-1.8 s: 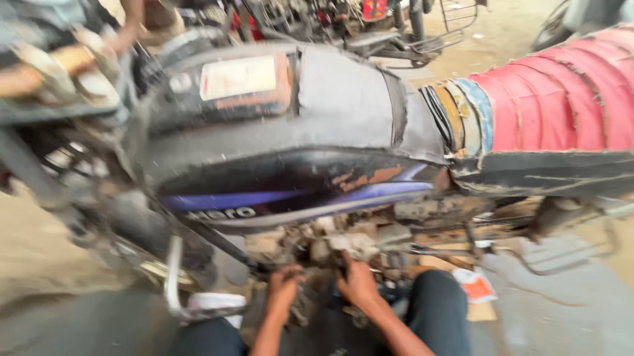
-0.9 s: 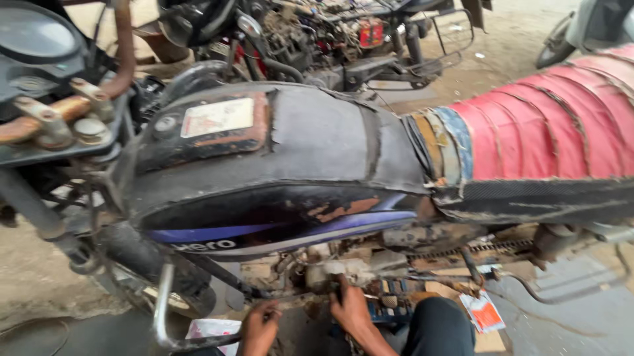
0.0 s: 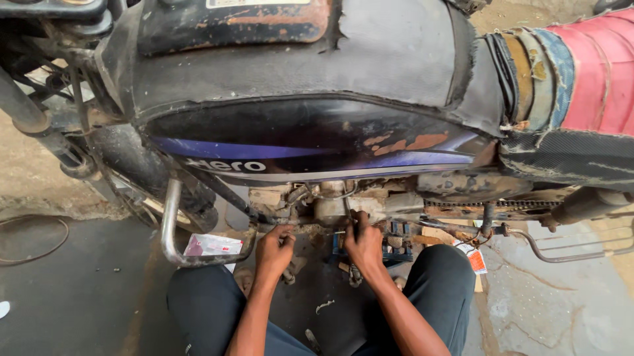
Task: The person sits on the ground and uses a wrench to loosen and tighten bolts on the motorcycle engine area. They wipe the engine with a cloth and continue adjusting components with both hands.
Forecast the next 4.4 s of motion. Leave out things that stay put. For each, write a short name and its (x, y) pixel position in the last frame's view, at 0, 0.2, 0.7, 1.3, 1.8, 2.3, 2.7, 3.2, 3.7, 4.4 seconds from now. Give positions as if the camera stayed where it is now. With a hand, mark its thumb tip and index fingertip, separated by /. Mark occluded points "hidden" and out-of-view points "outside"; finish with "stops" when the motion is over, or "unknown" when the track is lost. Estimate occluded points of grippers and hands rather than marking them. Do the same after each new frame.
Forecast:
knife with light blue handle: (350, 214) (342, 220) (340, 213) (329, 222) (327, 238) (318, 259) (309, 268) (310, 265) (320, 275) (342, 273)
dirty olive-brown rag: (288, 271) (293, 268) (289, 267) (273, 271) (271, 275) hidden hidden hidden hidden (287, 250)
left hand: (290, 236)/(292, 226) (290, 236)/(291, 226) (287, 237)/(289, 223) (272, 240)/(275, 225) (270, 241)/(272, 228) (279, 238)/(280, 224) (287, 233)/(288, 221) (283, 232)/(284, 217) (288, 249)/(287, 248) (328, 274)/(322, 268)
right hand: (351, 224)/(354, 218) (343, 224)/(343, 218) (338, 217)/(338, 210) (328, 223)/(331, 212) (328, 238)/(329, 224) (324, 268)/(322, 264) (310, 271)/(312, 274) (316, 272)/(318, 273) (331, 287)/(325, 276) (356, 283)/(351, 268)

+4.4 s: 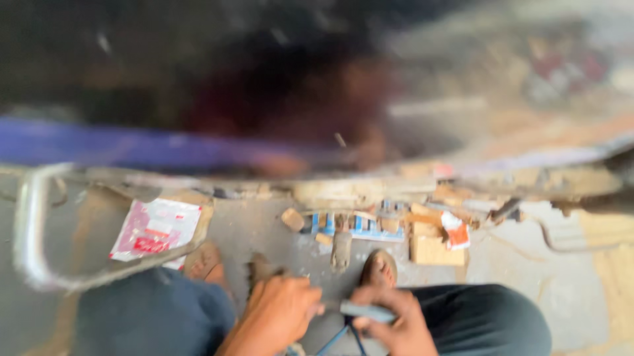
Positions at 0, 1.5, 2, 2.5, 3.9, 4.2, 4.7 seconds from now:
knife with light blue handle: (342, 308) (70, 294) (26, 312) (4, 327) (1, 314) outside outside
dirty olive-brown rag: (261, 271) (209, 340) (233, 323) outside outside outside (571, 347)
left hand: (322, 310)/(312, 297) (136, 288)/(162, 276) (117, 302)/(148, 291) (108, 309)/(134, 298) (92, 308)/(119, 293) (84, 322)/(111, 308) (75, 308)/(102, 294)
right hand: (362, 324)/(355, 298) (256, 309)/(248, 308) (298, 307)/(298, 301) (244, 338)/(234, 332) (319, 326)/(312, 324) outside outside

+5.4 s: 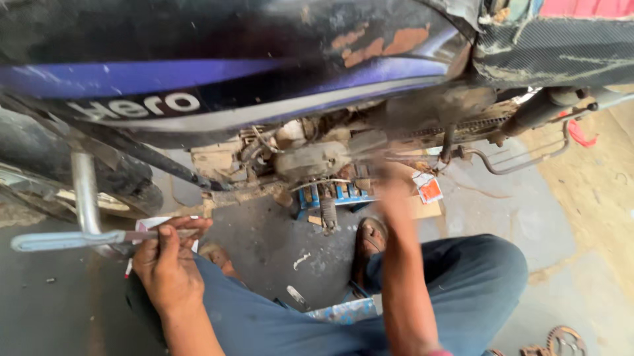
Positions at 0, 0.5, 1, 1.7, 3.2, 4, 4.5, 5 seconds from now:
knife with light blue handle: (109, 238) (112, 236) (100, 230) (120, 222) (148, 210) (130, 217) (154, 205) (285, 230)
dirty olive-brown rag: (401, 133) (588, 171) (231, 300) hidden hidden (617, 209) (275, 315) (308, 262)
left hand: (166, 228)/(181, 223) (171, 228)/(184, 221) (159, 221)/(170, 220) (173, 218)/(187, 212) (191, 209)/(202, 208) (180, 214)/(193, 211) (199, 211)/(210, 209) (273, 244)/(271, 245)
right hand: (395, 211)/(399, 188) (575, 215)/(588, 205) (290, 336)/(290, 326) (613, 315)/outside unknown

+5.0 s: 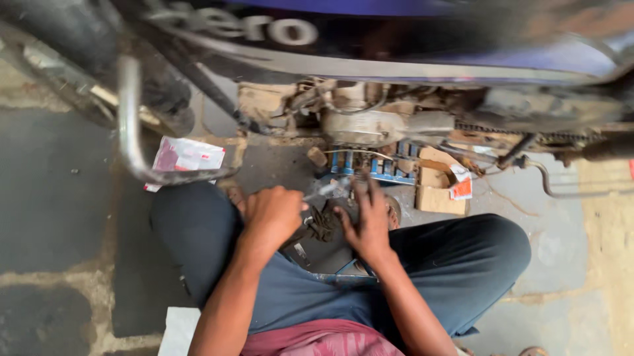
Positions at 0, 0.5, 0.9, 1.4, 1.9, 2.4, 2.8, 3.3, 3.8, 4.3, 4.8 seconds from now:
knife with light blue handle: (315, 195) (368, 143) (346, 127) (344, 123) (337, 168) (348, 195) (341, 207) (363, 194) (367, 163) (341, 130) (336, 130)
thin grey hose: (359, 110) (359, 110) (359, 110) (359, 110) (354, 112) (339, 109) (298, 117) (310, 115) (277, 103) (278, 110) (278, 110)
left hand: (300, 205)/(297, 205) (274, 161)/(266, 147) (289, 159)/(282, 148) (328, 112)/(322, 93) (327, 104)/(329, 99) (376, 120)/(371, 125) (317, 157)/(322, 149) (331, 156)/(332, 158) (268, 169)/(274, 160) (291, 173)/(293, 151) (289, 177)/(291, 154)
right hand: (339, 211)/(350, 188) (368, 157)/(368, 139) (341, 136)/(341, 116) (338, 142)/(339, 120) (341, 179)/(343, 167) (347, 212)/(346, 193) (350, 225)/(352, 208) (364, 205)/(364, 196) (370, 181)/(375, 162) (339, 140)/(339, 120) (335, 147)/(337, 135)

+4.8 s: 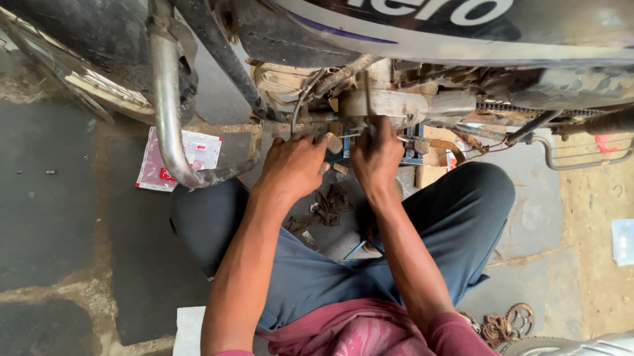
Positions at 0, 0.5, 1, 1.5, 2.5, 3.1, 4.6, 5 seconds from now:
knife with light blue handle: (369, 114) (371, 110) (384, 100) (394, 84) (385, 86) (386, 81) (387, 97) (401, 100)
left hand: (324, 166)/(322, 141) (322, 166)/(319, 146) (324, 165)/(317, 148) (325, 161)/(320, 140) (326, 162)/(323, 137) (329, 162)/(323, 145) (309, 123)/(290, 109) (309, 123)/(290, 111)
right hand: (368, 131)/(371, 119) (372, 129)/(372, 114) (384, 105)/(387, 84) (390, 95)/(394, 70) (390, 86)/(386, 81) (386, 86)/(390, 69) (398, 112)/(395, 90) (395, 121)/(399, 95)

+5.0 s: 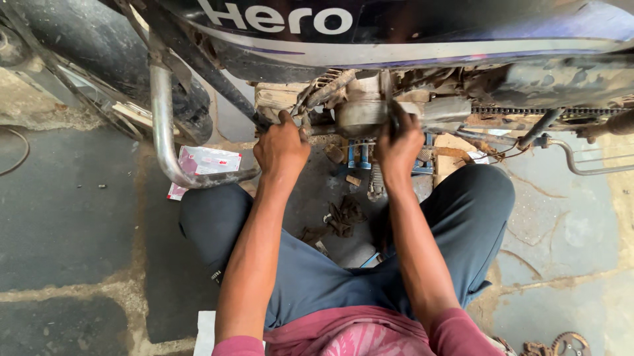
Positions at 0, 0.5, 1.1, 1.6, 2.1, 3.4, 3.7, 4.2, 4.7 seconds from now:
knife with light blue handle: (388, 107) (387, 108) (389, 108) (389, 103) (394, 105) (391, 99) (389, 95) (382, 91) (376, 109)
left hand: (302, 133)/(285, 123) (304, 133)/(285, 123) (307, 136)/(288, 129) (300, 135)/(283, 128) (297, 134)/(281, 125) (294, 133)/(278, 130) (293, 132)/(278, 129) (294, 130)/(278, 127) (304, 142)/(290, 111)
right hand: (385, 127)/(386, 102) (380, 133)/(383, 107) (394, 138)/(389, 113) (396, 129)/(393, 116) (399, 115)/(391, 100) (414, 133)/(405, 126) (408, 125)/(415, 132) (395, 130)/(399, 128) (379, 138)/(383, 109)

